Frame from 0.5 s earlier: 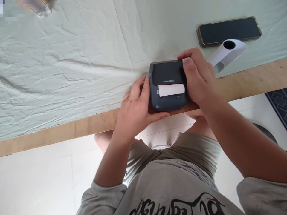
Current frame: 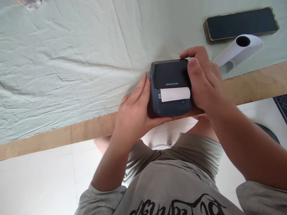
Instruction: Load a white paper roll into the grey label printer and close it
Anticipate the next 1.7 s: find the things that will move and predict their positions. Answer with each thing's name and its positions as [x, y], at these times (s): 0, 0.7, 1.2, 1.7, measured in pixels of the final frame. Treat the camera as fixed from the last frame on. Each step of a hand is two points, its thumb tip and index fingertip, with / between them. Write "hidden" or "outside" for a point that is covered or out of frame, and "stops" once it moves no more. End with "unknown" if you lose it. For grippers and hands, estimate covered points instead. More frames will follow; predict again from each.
left hand: [171, 119]/[153, 75] [173, 114]/[156, 74] [165, 117]/[156, 77] [162, 115]/[152, 79]
right hand: [194, 57]/[174, 62] [187, 60]/[171, 63] [187, 56]/[172, 64] [176, 60]/[177, 60]

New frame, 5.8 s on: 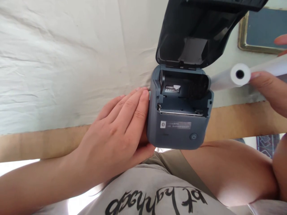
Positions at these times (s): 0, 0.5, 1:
left hand: [155, 135]/[157, 91] [155, 135]/[151, 93] [153, 134]/[153, 94]

